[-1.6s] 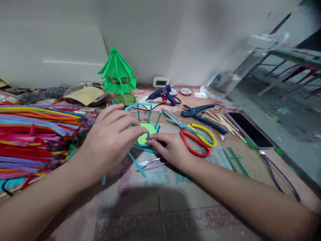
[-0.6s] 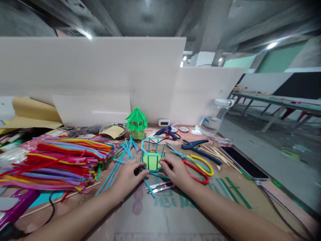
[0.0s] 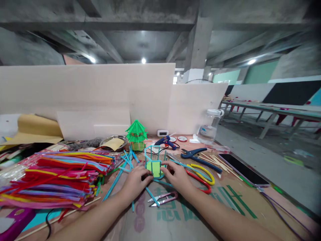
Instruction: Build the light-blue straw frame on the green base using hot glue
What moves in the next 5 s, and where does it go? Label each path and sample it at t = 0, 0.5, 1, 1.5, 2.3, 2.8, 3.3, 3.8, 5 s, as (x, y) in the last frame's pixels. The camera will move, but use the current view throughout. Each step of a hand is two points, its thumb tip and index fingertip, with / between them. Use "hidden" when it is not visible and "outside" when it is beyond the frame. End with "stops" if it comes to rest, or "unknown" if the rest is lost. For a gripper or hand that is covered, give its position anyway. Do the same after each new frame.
left hand: (152, 176)/(152, 178) (151, 179)/(151, 180) (151, 179)/(150, 181) (151, 179)/(151, 181) (145, 177)/(147, 175) (150, 160)/(153, 157) (153, 164)/(155, 157) (151, 163)/(154, 161) (151, 164)/(156, 161)
right hand: (160, 168)/(159, 167) (165, 170)/(163, 158) (161, 174)/(158, 162) (161, 175)/(159, 161) (160, 174)/(159, 173) (157, 172)/(155, 171) stops

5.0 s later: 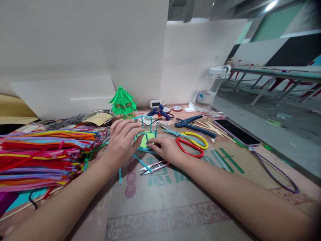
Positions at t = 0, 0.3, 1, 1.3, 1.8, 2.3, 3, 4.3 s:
left hand: (140, 135)/(145, 131) (141, 137)/(146, 134) (139, 136)/(142, 125) (134, 132)/(138, 126) (144, 140)/(139, 141) (139, 137)/(138, 138) (131, 134)/(135, 132) (140, 140)/(149, 132)
right hand: (147, 144)/(146, 144) (148, 144)/(146, 144) (148, 144)/(147, 144) (150, 142)/(148, 142) (151, 142)/(149, 142) (155, 139)/(154, 138) (154, 141)/(151, 140) (151, 142)/(148, 142)

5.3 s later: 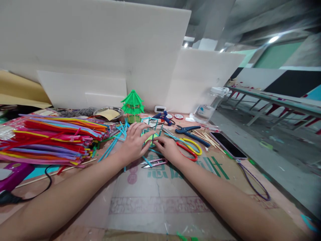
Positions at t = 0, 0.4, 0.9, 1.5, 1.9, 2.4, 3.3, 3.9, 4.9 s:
light-blue straw: (173, 137) (173, 137) (173, 137) (173, 137) (173, 137) (173, 137) (172, 136) (170, 124) (154, 131)
left hand: (150, 141)/(155, 133) (146, 135)/(149, 126) (129, 136)/(133, 136) (132, 144)/(132, 144) (135, 147)/(137, 144) (115, 140)/(121, 142) (137, 138)/(137, 133) (133, 136)/(135, 136) (144, 133)/(146, 133)
right hand: (154, 142)/(151, 142) (156, 140)/(157, 144) (157, 139)/(156, 137) (158, 138)/(158, 140) (152, 146)/(150, 145) (179, 130)/(177, 130) (171, 137)/(171, 137) (175, 125)/(171, 125) (160, 131)/(157, 132)

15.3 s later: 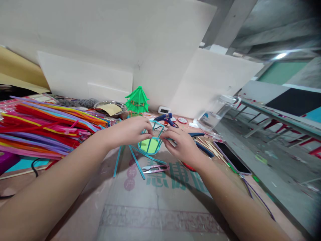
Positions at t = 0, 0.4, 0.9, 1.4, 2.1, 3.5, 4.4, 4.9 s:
light-blue straw: (157, 138) (157, 138) (157, 137) (157, 137) (158, 137) (174, 120) (168, 86) (162, 90)
scissors with red and yellow handles: (188, 165) (188, 165) (188, 165) (188, 165) (188, 165) (188, 165) (191, 145) hidden
left hand: (152, 136)/(152, 138) (152, 135)/(152, 138) (152, 136)/(151, 138) (152, 136)/(151, 138) (155, 135)/(158, 133) (168, 121)/(164, 127) (158, 94)/(149, 102) (153, 94)/(149, 103)
right hand: (164, 139)/(160, 139) (164, 139)/(160, 139) (164, 139)/(161, 139) (164, 139)/(160, 139) (166, 137)/(163, 139) (192, 120)/(191, 118) (190, 148)/(187, 138) unknown

